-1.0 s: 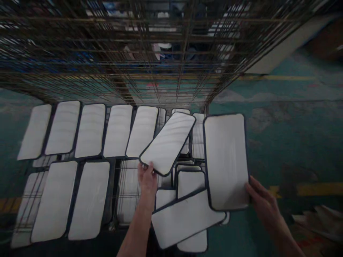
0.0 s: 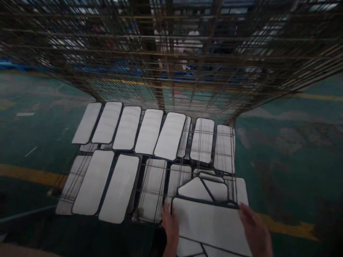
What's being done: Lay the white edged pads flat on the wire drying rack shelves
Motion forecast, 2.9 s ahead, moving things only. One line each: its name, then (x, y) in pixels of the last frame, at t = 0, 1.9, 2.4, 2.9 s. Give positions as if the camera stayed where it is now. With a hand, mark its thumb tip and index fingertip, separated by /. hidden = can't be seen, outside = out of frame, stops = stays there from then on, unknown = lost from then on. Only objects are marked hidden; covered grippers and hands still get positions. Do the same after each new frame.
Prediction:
white pad with dark edging: (211, 227) (198, 209) stops
white pad with dark edging: (120, 188) (202, 222) (203, 236) (203, 236)
white pad with dark edging: (94, 181) (94, 181) (96, 181) (82, 174)
white pad with dark edging: (150, 131) (150, 131) (149, 131) (193, 220)
left hand: (172, 210)/(168, 201) (207, 249)/(210, 231) (112, 179)/(96, 174) (73, 189)/(71, 184)

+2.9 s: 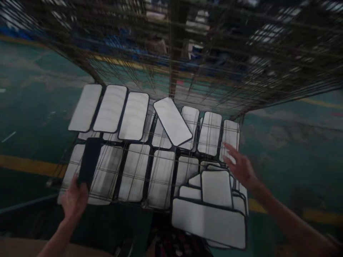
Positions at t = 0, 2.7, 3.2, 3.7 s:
white pad with dark edging: (89, 164) hidden (207, 179) (207, 179)
white pad with dark edging: (134, 116) (133, 117) (161, 119) hidden
white pad with dark edging: (110, 109) hidden (105, 118) (159, 150)
right hand: (224, 153)/(224, 142) (133, 143)/(127, 129) (180, 132)/(171, 124) unknown

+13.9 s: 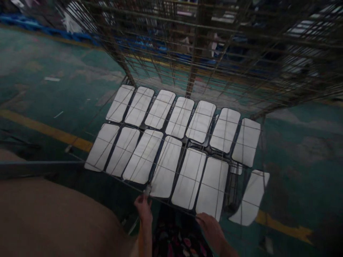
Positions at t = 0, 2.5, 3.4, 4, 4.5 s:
white pad with dark edging: (251, 198) (193, 199) (215, 182) stops
left hand: (145, 193)/(144, 194) (179, 209)/(167, 193) (180, 182)/(175, 176) (178, 185)/(175, 181) (166, 166)/(158, 162)

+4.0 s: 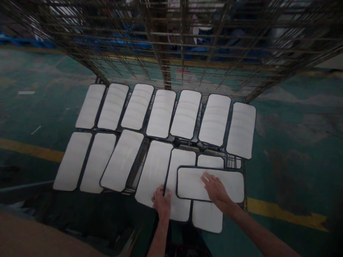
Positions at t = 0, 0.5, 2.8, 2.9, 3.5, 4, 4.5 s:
white pad with dark edging: (210, 185) (207, 185) (189, 182) (191, 183) (177, 179) stops
white pad with dark edging: (154, 173) (157, 173) hidden (139, 184) (192, 179) (192, 184) (194, 191)
white pad with dark edging: (180, 185) (180, 185) (180, 185) (180, 185) (180, 185) (159, 178) (159, 184)
left hand: (167, 193)/(163, 189) (150, 172)/(141, 169) unknown
right hand: (209, 186)/(200, 178) (191, 162)/(192, 149) (203, 188)/(194, 178) (204, 186)/(198, 178) (209, 186)/(215, 173) (192, 188)/(190, 174) (207, 180)/(217, 171)

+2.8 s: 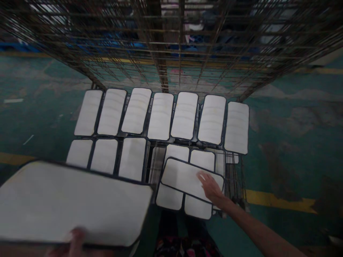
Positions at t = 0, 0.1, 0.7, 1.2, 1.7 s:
white pad with dark edging: (192, 181) (194, 181) (182, 179) stops
white pad with dark edging: hidden (144, 186) (194, 178) (195, 182) (197, 188)
white pad with dark edging: (173, 177) (173, 177) (173, 177) (169, 180) (169, 185)
right hand: (205, 185)/(196, 176) (206, 183)/(200, 176) (210, 183)/(216, 170) (195, 186)/(192, 173) (209, 177)/(217, 168)

